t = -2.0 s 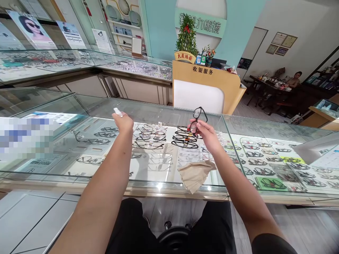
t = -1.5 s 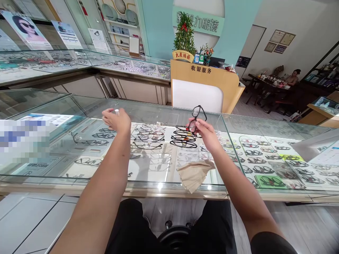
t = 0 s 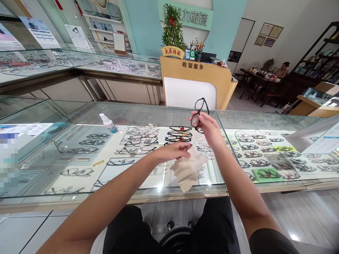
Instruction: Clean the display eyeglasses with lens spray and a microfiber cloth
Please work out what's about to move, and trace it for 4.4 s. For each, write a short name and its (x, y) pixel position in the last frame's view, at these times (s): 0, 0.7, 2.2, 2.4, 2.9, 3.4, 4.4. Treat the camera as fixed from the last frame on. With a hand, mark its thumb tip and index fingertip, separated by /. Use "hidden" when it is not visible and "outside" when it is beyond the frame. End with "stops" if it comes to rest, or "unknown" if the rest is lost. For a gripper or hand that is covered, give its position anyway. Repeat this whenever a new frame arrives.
beige microfiber cloth: (188, 168) (179, 137) (179, 125) (179, 128) (178, 125) (178, 129) (174, 133)
black oval-framed eyeglasses: (198, 112) (197, 114) (177, 132) (176, 134) (179, 131) (175, 134) (185, 125)
left hand: (193, 157)/(185, 153) (176, 128)/(175, 125) (178, 128)/(174, 132) (177, 126)/(174, 132) (175, 128)/(176, 131) (175, 123)/(173, 130) (170, 118)/(175, 125)
right hand: (199, 115)/(191, 115) (197, 118)/(189, 117) (176, 137)/(173, 142) (175, 139)/(171, 144) (179, 133)/(176, 141) (174, 137)/(170, 144) (187, 125)/(179, 131)

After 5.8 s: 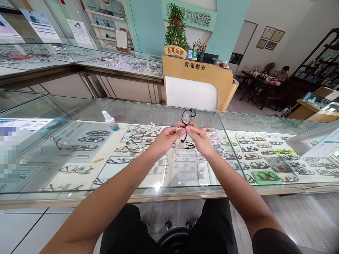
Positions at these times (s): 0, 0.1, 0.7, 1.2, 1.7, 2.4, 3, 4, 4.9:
beige microfiber cloth: (181, 140) (180, 140) (185, 137) (184, 136) (180, 139) (181, 124) (189, 133) (207, 186) (207, 186)
black oval-framed eyeglasses: (186, 126) (186, 126) (188, 124) (187, 124) (184, 127) (200, 119) (206, 116) (208, 116) (184, 130)
left hand: (186, 129)/(176, 139) (187, 130)/(177, 139) (191, 136)/(188, 135) (184, 126)/(184, 134) (183, 124)/(184, 131) (174, 116)/(181, 119) (186, 129)/(185, 141) (201, 155)/(199, 156) (187, 135)/(182, 118)
right hand: (186, 127)/(185, 138) (186, 127)/(185, 138) (188, 124)/(181, 129) (187, 125)/(180, 131) (185, 127)/(183, 139) (197, 120)/(192, 125) (206, 117)/(201, 124) (207, 118)/(201, 124) (193, 131)/(192, 142)

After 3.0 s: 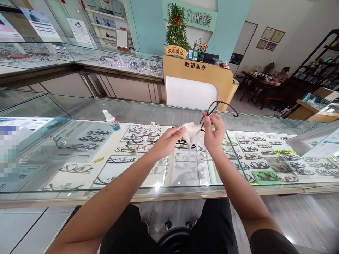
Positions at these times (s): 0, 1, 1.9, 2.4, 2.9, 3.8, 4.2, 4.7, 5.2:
beige microfiber cloth: (190, 133) (207, 186) stops
black oval-framed eyeglasses: (207, 116) (209, 115) (185, 129) (187, 109) (203, 50) (195, 60) (196, 64) stops
left hand: (187, 129)/(186, 141) (202, 155)/(200, 156) (188, 135)/(183, 118) (179, 113)/(167, 95) (195, 66)/(169, 29) (188, 68)/(165, 39) (190, 74)/(167, 49) (190, 76)/(169, 56) (188, 73)/(168, 56)
right hand: (208, 117)/(202, 124) (209, 117)/(202, 124) (194, 131)/(193, 142) (205, 120)/(213, 99) (220, 81)/(234, 63) (206, 77)/(225, 63) (204, 78)/(223, 72) (207, 79)/(224, 75) (209, 78)/(222, 75)

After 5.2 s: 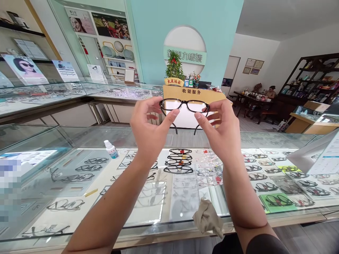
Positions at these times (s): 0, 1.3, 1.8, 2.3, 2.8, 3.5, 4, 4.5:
black oval-framed eyeglasses: (184, 104) (184, 105) (184, 105) (182, 103) (182, 102) (184, 104) (178, 100) (176, 101)
left hand: (179, 111)/(163, 99) (181, 112)/(159, 103) (182, 112)/(159, 102) (178, 109)/(159, 100) (177, 108)/(161, 100) (181, 112)/(160, 101) (173, 110)/(154, 96) (173, 112)/(151, 94)
right hand: (196, 114)/(207, 110) (195, 113)/(201, 110) (195, 113)/(200, 111) (198, 113)/(202, 109) (197, 113)/(201, 106) (197, 112)/(201, 107) (193, 116)/(197, 96) (196, 111)/(197, 98)

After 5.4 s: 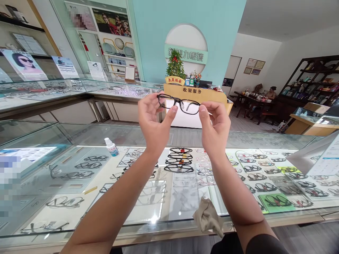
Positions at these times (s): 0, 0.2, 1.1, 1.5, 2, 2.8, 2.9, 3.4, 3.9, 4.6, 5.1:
black oval-framed eyeglasses: (178, 102) (179, 104) (188, 113) (188, 116) (190, 116) (184, 116) (185, 120) (182, 169) (183, 176) (179, 177) (179, 177)
black eyeglasses with yellow tag: (179, 169) (179, 169) (179, 169) (179, 169) (179, 169) (179, 169) (179, 169) hidden hidden (182, 168) (181, 156)
left hand: (178, 109)/(158, 95) (179, 110)/(162, 97) (193, 125)/(172, 97) (192, 122)/(174, 97) (186, 115)/(172, 105) (185, 115)/(181, 118) (184, 121)/(181, 123) (181, 170)/(182, 170) (177, 178)/(182, 173) (177, 171)/(180, 167) (181, 154)/(182, 153)
right hand: (202, 107)/(202, 106) (202, 108)/(200, 107) (193, 115)/(190, 117) (191, 117)/(189, 120) (192, 114)/(191, 119) (187, 123)/(183, 121) (195, 121)/(190, 122) (204, 113)/(204, 124) (203, 113)/(202, 124) (197, 110)/(218, 133) (197, 119)/(205, 120)

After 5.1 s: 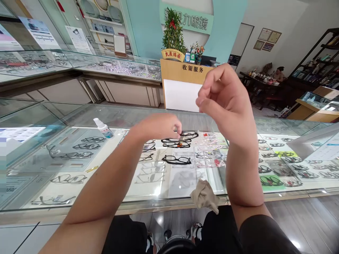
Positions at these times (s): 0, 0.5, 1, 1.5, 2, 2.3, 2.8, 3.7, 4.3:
black eyeglasses with yellow tag: (177, 140) (178, 78) (181, 78) (165, 76) (162, 77) (173, 86) (174, 79) (178, 78) (175, 87)
left hand: (177, 138)/(178, 137) (182, 91)/(174, 95) (186, 92)/(177, 97) (171, 83)/(163, 91) (173, 89)/(165, 96) (180, 96)/(171, 99) (179, 90)/(172, 94) (184, 90)/(173, 93) (124, 100)/(113, 92)
right hand: (195, 93)/(206, 96) (194, 96)/(199, 90) (189, 103)/(201, 94) (214, 87)/(221, 83) (220, 83)/(218, 83) (188, 100)/(178, 88) (190, 98)/(188, 95) (176, 105)/(176, 94) (179, 108)/(178, 97)

